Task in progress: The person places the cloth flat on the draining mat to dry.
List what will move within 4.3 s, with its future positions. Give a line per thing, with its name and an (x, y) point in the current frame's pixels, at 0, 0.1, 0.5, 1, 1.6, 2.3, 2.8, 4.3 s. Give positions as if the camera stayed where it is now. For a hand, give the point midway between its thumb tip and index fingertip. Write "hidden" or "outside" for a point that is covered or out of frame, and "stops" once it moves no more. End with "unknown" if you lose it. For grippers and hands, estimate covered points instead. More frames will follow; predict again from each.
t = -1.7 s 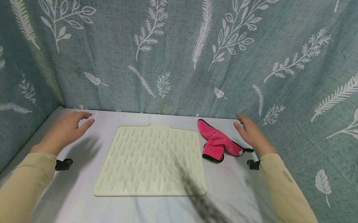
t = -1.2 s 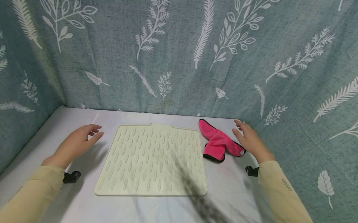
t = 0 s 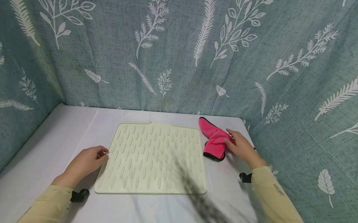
pink cloth with black trim: (218, 139) (218, 139) (217, 139) (217, 134) (205, 129) (179, 130) (158, 132) (158, 145)
right hand: (220, 134) (219, 135) (218, 138) (222, 128) (215, 120) (186, 118) (165, 121) (167, 138)

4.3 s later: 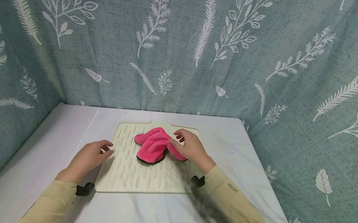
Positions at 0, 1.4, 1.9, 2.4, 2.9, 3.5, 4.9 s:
left hand: (110, 149) (133, 150) (136, 152) (137, 154) (135, 153) (125, 141) (129, 152)
right hand: (168, 138) (189, 147) (187, 154) (182, 157) (187, 152) (195, 146) (190, 140)

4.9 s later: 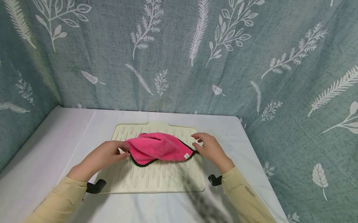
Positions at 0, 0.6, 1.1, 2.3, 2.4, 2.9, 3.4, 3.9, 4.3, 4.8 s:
left hand: (126, 153) (130, 158) (133, 158) (135, 161) (135, 161) (134, 161) (118, 163) (118, 163) (118, 152) (118, 143)
right hand: (188, 140) (182, 137) (177, 138) (171, 142) (171, 142) (173, 141) (186, 137) (187, 138) (184, 138) (179, 135)

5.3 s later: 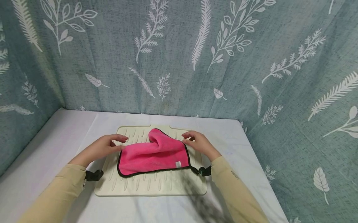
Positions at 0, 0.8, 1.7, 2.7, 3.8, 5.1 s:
left hand: (123, 143) (126, 148) (123, 143) (122, 133) (123, 145) (126, 168)
right hand: (178, 138) (174, 141) (183, 141) (170, 126) (153, 132) (180, 147)

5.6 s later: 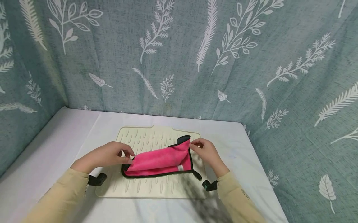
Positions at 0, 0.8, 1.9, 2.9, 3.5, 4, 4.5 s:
pink cloth with black trim: (161, 160) (161, 160) (160, 159) (153, 147) stops
left hand: (129, 160) (136, 143) (137, 151) (122, 129) (121, 128) (121, 141) (122, 156)
right hand: (185, 144) (190, 135) (184, 137) (180, 119) (181, 122) (182, 137) (182, 156)

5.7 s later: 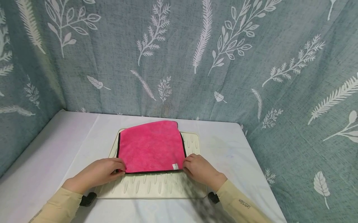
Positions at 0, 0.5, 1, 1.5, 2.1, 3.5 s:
pink cloth with black trim: (152, 147) (155, 152) (155, 156) (154, 160) stops
left hand: (120, 173) (120, 177) (118, 182) (117, 187) (121, 174) (131, 130)
right hand: (179, 168) (183, 176) (187, 181) (185, 189) (184, 175) (180, 133)

